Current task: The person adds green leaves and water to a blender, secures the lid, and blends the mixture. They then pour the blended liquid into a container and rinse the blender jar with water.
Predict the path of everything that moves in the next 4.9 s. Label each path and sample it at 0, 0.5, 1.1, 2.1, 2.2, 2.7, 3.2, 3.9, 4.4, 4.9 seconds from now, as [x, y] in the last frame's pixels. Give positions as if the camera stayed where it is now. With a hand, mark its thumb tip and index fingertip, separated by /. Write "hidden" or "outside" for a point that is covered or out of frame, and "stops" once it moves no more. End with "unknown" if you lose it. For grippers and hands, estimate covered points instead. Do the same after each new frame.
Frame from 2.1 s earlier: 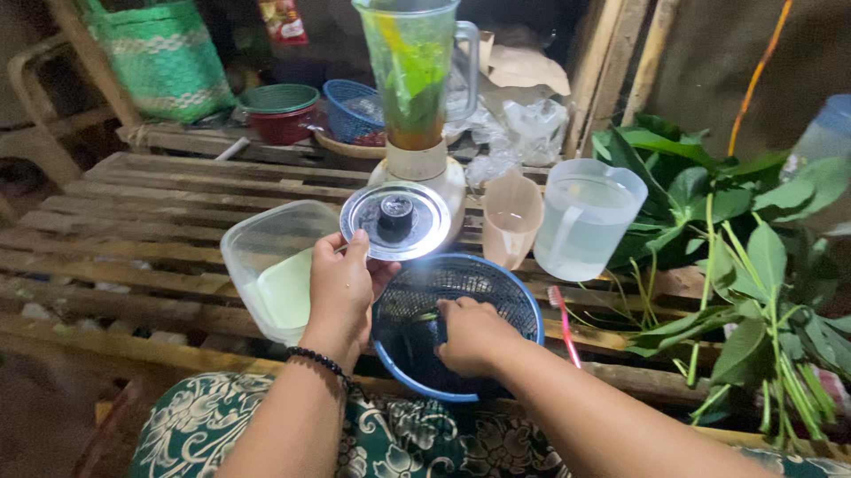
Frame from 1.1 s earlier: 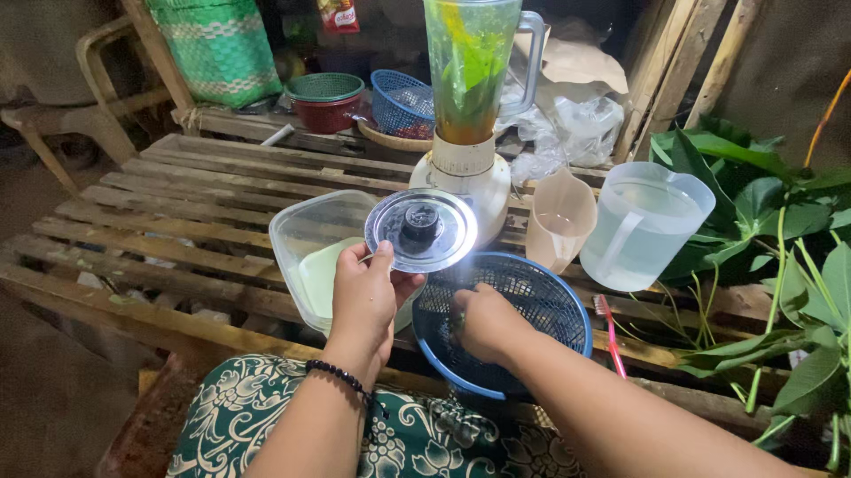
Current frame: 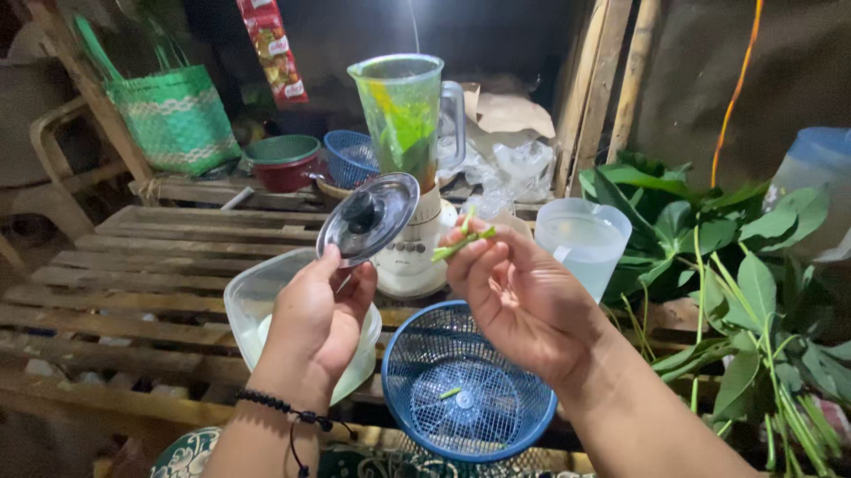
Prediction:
round metal lid with black knob: [368, 219] [334, 55] [330, 28] [360, 37] [368, 50] [393, 62] [412, 86] [416, 154] [360, 123] [339, 31]
bunch of short green stem pieces: [464, 240] [436, 75] [382, 17] hidden hidden hidden hidden hidden hidden hidden
small beige measuring jug: [511, 228] [511, 228] [511, 228] [511, 228] [511, 228] [511, 228] [511, 228] [497, 256] [504, 217] [497, 33]
left hand: [328, 249]/[345, 255] [302, 97]/[316, 95] [300, 48]/[311, 46] [331, 58]/[342, 61] [335, 62]/[346, 65] [362, 73]/[359, 88] [375, 95]/[365, 89] [374, 167]/[369, 163] [319, 145]/[317, 144] [300, 58]/[298, 52]
right hand: [493, 223]/[464, 226] [466, 70]/[448, 64] [381, 9]/[383, 12] [403, 43]/[398, 32] [408, 47]/[425, 10] [422, 80]/[419, 48] [495, 132]/[512, 106] [487, 286]/[503, 286] [510, 235]/[499, 249] [516, 53]/[515, 87]

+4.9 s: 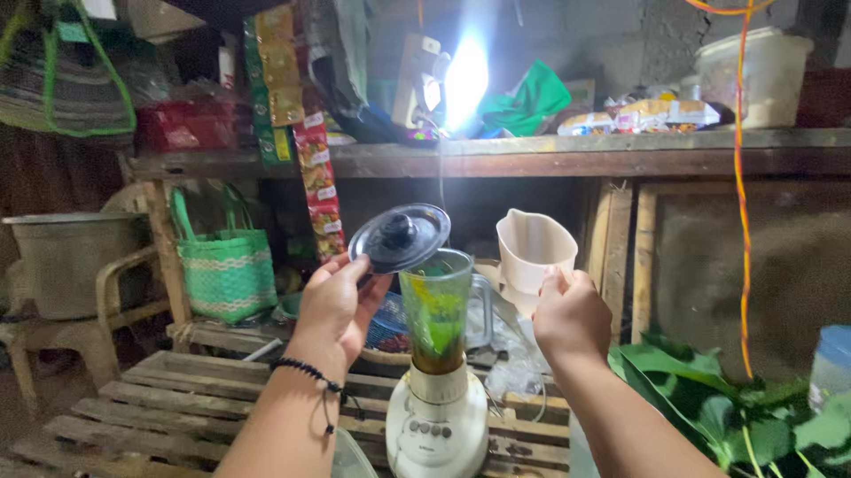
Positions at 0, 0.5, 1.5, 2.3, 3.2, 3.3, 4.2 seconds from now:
round metal lid with black knob: [399, 238] [380, 246] [382, 227] [385, 230] [391, 238] [387, 244] [395, 270]
small beige measuring jug: [536, 259] [470, 224] [466, 229] [464, 230] [513, 248] [529, 289] [520, 442]
left hand: [364, 258]/[362, 251] [356, 258]/[355, 254] [359, 239]/[356, 235] [363, 243]/[360, 237] [362, 255]/[358, 251] [360, 263]/[358, 256] [365, 288]/[357, 285]
right hand: [551, 266]/[550, 289] [488, 240]/[498, 248] [468, 257]/[476, 260] [469, 265]/[471, 263] [519, 282]/[512, 281] [535, 320]/[526, 324] [529, 471]/[536, 469]

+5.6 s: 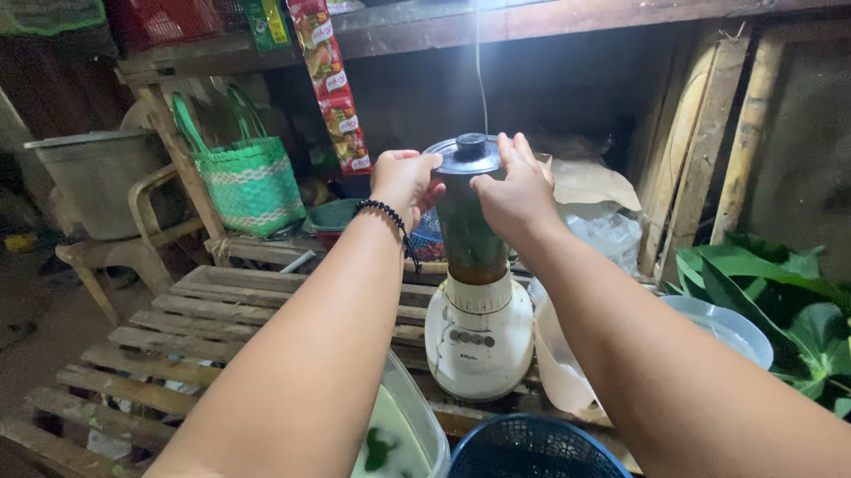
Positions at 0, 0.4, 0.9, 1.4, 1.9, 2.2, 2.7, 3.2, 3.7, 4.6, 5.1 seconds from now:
left hand: [439, 156]/[419, 153] [416, 218]/[406, 219] [446, 371]/[449, 347] [441, 396]/[449, 367] [446, 385]/[450, 359] [449, 391]/[458, 367] [458, 409]/[450, 373] [446, 395]/[454, 371] [451, 393]/[454, 370] [446, 401]/[453, 373] [473, 344]/[466, 285]
right hand: [478, 184]/[507, 134] [494, 275]/[497, 252] [476, 369]/[475, 338] [484, 372]/[474, 334] [492, 369]/[478, 330] [488, 362]/[477, 337] [481, 358]/[483, 352] [498, 371]/[480, 336] [492, 362]/[476, 336] [509, 364]/[492, 342] [516, 360]/[512, 305]

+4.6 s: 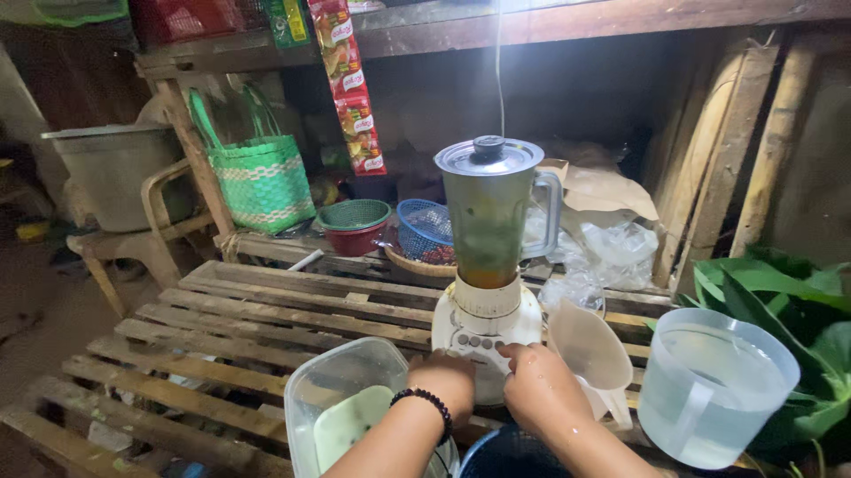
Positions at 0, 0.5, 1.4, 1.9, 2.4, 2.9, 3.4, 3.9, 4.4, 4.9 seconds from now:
round blue mesh basket: [512, 457] [512, 457] [512, 457] outside outside outside stops
left hand: [455, 410]/[462, 381] [486, 353]/[480, 292] [552, 445]/[551, 406] outside outside outside outside outside outside outside
right hand: [522, 375]/[504, 351] [532, 372]/[529, 315] outside outside outside outside outside outside outside outside

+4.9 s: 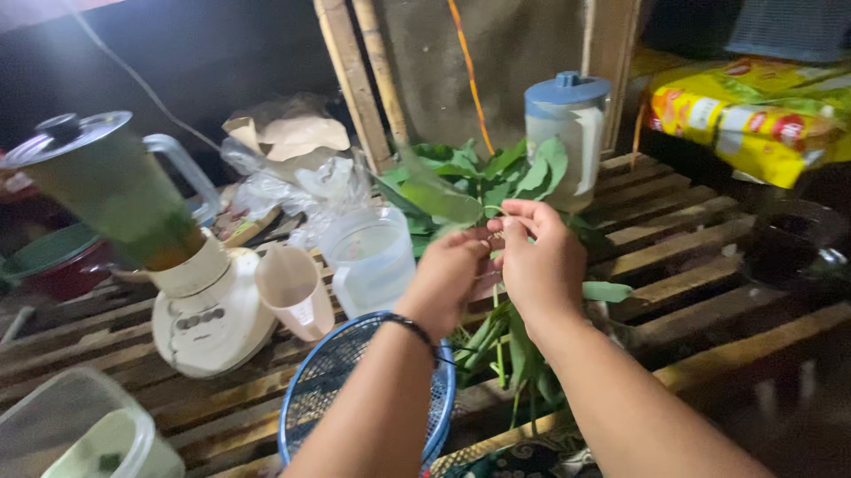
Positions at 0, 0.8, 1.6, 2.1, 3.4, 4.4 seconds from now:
green lobed leaf with stalk: [441, 197] [174, 379] [248, 444] [279, 452] [317, 430] [331, 429]
left hand: [487, 242]/[502, 231] [198, 401]/[236, 414] [248, 404]/[251, 399] [273, 402]/[274, 399] [299, 371]/[297, 363] [310, 369]/[303, 366]
right hand: [508, 212]/[501, 197] [234, 406]/[226, 371] [265, 420]/[270, 397] [285, 405]/[299, 385] [315, 373]/[313, 360] [337, 352]/[325, 368]

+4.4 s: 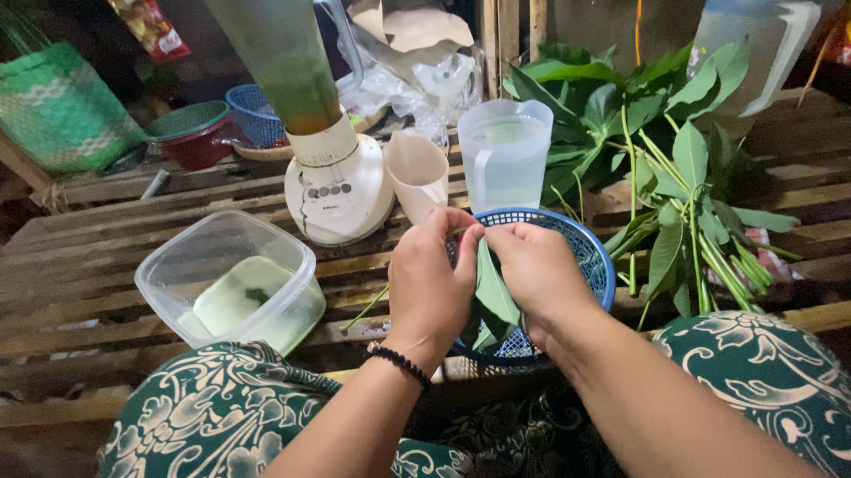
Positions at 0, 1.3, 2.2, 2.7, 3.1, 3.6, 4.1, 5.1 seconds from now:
green lobed leaf with stalk: [489, 289] [444, 270] [423, 275] [444, 277] [434, 264] [427, 266] [428, 256] [421, 293]
left hand: [476, 230]/[467, 228] [419, 220]/[413, 225] [418, 241]/[410, 245] [420, 231]/[425, 239] [400, 228]/[405, 241] [403, 232]/[404, 234] [399, 233]/[407, 244] [383, 208]/[383, 205]
right hand: [489, 227]/[473, 241] [444, 217]/[435, 218] [421, 248]/[428, 235] [435, 229]/[428, 236] [451, 216]/[448, 209] [421, 240]/[422, 232] [423, 231]/[417, 235] [409, 212]/[419, 201]

